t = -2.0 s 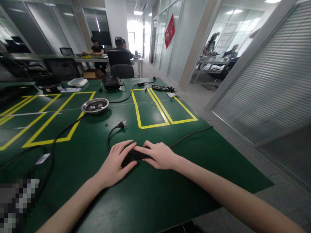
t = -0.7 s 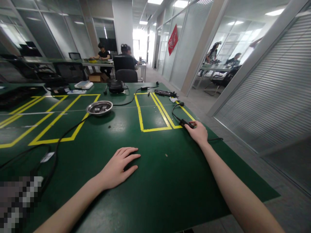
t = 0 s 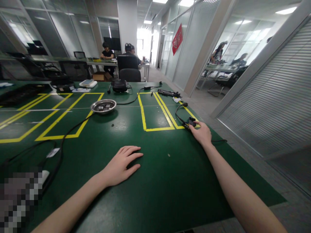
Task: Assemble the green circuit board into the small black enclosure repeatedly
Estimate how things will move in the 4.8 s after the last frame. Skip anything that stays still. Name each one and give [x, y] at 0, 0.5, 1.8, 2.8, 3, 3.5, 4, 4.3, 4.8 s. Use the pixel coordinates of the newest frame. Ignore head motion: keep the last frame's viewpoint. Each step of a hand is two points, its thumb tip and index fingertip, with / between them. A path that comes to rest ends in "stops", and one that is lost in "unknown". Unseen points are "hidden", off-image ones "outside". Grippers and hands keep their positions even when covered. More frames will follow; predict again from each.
green circuit board with power cord: [192, 123] [197, 123] [151, 154] [142, 164] [143, 162] [142, 162] [142, 160] stops
left hand: [138, 165]/[144, 157] [138, 164]/[144, 157] [141, 177]/[143, 155] [142, 174]/[142, 148] [141, 175]/[142, 153] [134, 172]/[137, 158] [135, 165]/[138, 155] [134, 164]/[133, 163] [134, 161]/[130, 163]
right hand: [190, 125]/[193, 122] [192, 123]/[196, 121] [150, 160]/[152, 151] [149, 164]/[146, 161] [151, 162]/[146, 159] [149, 163]/[146, 160] [149, 169]/[146, 160] [149, 166]/[147, 160] [155, 153]/[158, 157]

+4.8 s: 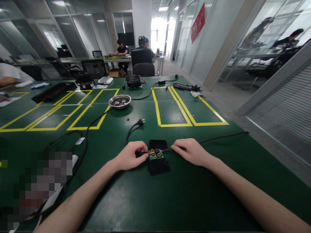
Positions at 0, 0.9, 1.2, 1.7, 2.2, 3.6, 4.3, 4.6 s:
green circuit board with power cord: [155, 154] [160, 161] [160, 158] [159, 157] [159, 157] [160, 160] [159, 157] [160, 157]
black enclosure base: [159, 167] [159, 167] [161, 161] [162, 160] [160, 162] [162, 165] [161, 162] [162, 162]
black enclosure lid: [157, 144] [157, 144] [157, 144] [157, 144] [159, 147] [161, 152] [160, 155] [161, 156]
left hand: [149, 155]/[145, 156] [150, 163]/[147, 163] [148, 156]/[147, 161] [153, 162]/[148, 161] [159, 165]/[161, 140] [157, 166]/[157, 149] [158, 160]/[159, 150] [158, 161]/[160, 151]
right hand: [170, 149]/[174, 153] [170, 158]/[176, 161] [170, 156]/[170, 158] [172, 159]/[173, 161] [165, 151]/[160, 143] [166, 156]/[161, 150] [163, 160]/[160, 153] [163, 161]/[159, 154]

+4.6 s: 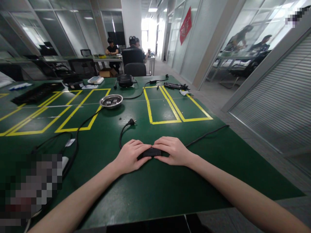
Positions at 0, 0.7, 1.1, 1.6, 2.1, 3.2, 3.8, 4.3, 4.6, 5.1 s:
green circuit board with power cord: [152, 153] [149, 152] [153, 153] [154, 155] [151, 153] [207, 109] [204, 116] [200, 119] [209, 114] [197, 119]
black enclosure base: [152, 155] [149, 154] [153, 155] [154, 158] [151, 156] [206, 111] [203, 117] [197, 121] [197, 121] [190, 123]
black enclosure lid: [152, 151] [149, 150] [153, 151] [154, 154] [150, 152] [207, 108] [204, 115] [207, 117] hidden hidden
left hand: [151, 157]/[152, 148] [150, 157]/[145, 149] [152, 157]/[148, 152] [152, 161]/[151, 156] [152, 157]/[152, 157] [145, 153]/[149, 150] stops
right hand: [155, 156]/[151, 150] [156, 158]/[150, 146] [154, 158]/[153, 151] [155, 162]/[151, 151] [155, 165]/[144, 154] [204, 110]/[208, 103] [199, 115]/[203, 113] [203, 115]/[208, 113] [204, 113]/[209, 112] [191, 120]/[195, 118]

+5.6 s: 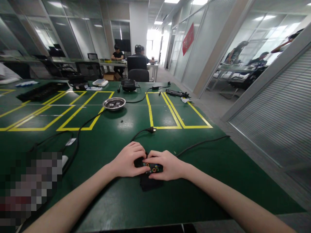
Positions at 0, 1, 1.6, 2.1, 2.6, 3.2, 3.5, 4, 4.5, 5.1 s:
green circuit board with power cord: [152, 168] [147, 163] [146, 161] [147, 159] [147, 149] [147, 158] [148, 164] [148, 163] [147, 154] [147, 157]
black enclosure base: [151, 182] [151, 182] [151, 182] [151, 182] [151, 182] [151, 182] [151, 182] [151, 182] [151, 182] [150, 163]
left hand: [150, 167]/[147, 160] [148, 175]/[150, 153] [146, 172]/[149, 153] [132, 162]/[130, 161] [140, 147]/[128, 153] [140, 157]/[129, 161] [141, 164]/[128, 167] [137, 162]/[128, 168] [137, 153]/[131, 155] [140, 164]/[141, 157]
right hand: [150, 176]/[144, 163] [152, 166]/[151, 165] [153, 173]/[147, 160] [157, 161]/[151, 158] [164, 144]/[178, 153] [166, 155]/[180, 162] [167, 162]/[182, 168] [164, 160]/[176, 165] [154, 148]/[161, 153] [152, 150]/[151, 152]

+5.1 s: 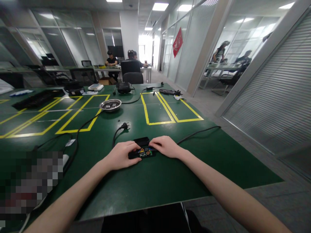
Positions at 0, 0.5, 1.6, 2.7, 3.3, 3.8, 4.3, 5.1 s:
green circuit board with power cord: [145, 152] [144, 151] [146, 151] [147, 152] [147, 153] [149, 152] [149, 148] [163, 123]
black enclosure base: [147, 154] [145, 153] [147, 154] [147, 154] [147, 155] [149, 154] [149, 150] [163, 125]
black enclosure lid: [141, 141] [141, 141] [141, 141] [144, 144] [147, 151] [149, 150] [148, 147] [162, 123]
left hand: [138, 159]/[139, 152] [139, 157]/[136, 154] [136, 154]/[139, 153] [136, 145]/[140, 137] [141, 160]/[141, 154] [141, 155]/[143, 151] [144, 153]/[144, 144] [143, 149]/[146, 135]
right hand: [149, 145]/[148, 148] [149, 152]/[150, 147] [152, 150]/[152, 149] [151, 144]/[144, 135] [152, 158]/[149, 152] [149, 160]/[146, 151] [147, 153]/[144, 146] [163, 123]/[162, 125]

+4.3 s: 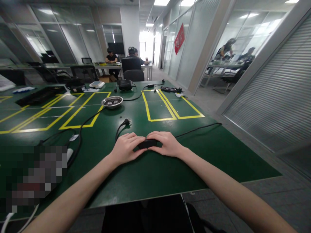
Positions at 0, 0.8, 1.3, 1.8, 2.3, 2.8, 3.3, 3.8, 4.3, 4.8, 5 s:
green circuit board with power cord: [150, 144] [164, 120] [187, 115] [188, 113] [189, 114] [193, 113] [194, 113] [193, 112] [193, 113] [195, 113] [191, 114]
black enclosure base: [150, 146] [164, 122] [187, 116] [187, 114] [189, 115] [189, 116] [191, 115] [189, 116] stops
black enclosure lid: [150, 142] [164, 119] [187, 113] [187, 112] [189, 112] hidden hidden hidden hidden hidden hidden
left hand: [146, 148]/[145, 140] [144, 144]/[148, 131] [146, 153]/[149, 147] [145, 152]/[150, 145] [146, 153]/[150, 146] stops
right hand: [149, 148]/[145, 141] [165, 119]/[163, 122] [184, 110]/[186, 115] [187, 111]/[188, 113] [184, 117]/[189, 111] [189, 114]/[197, 109] [190, 114]/[194, 107] [187, 118]/[193, 110] [187, 117]/[190, 116] [190, 116]/[192, 109] unknown

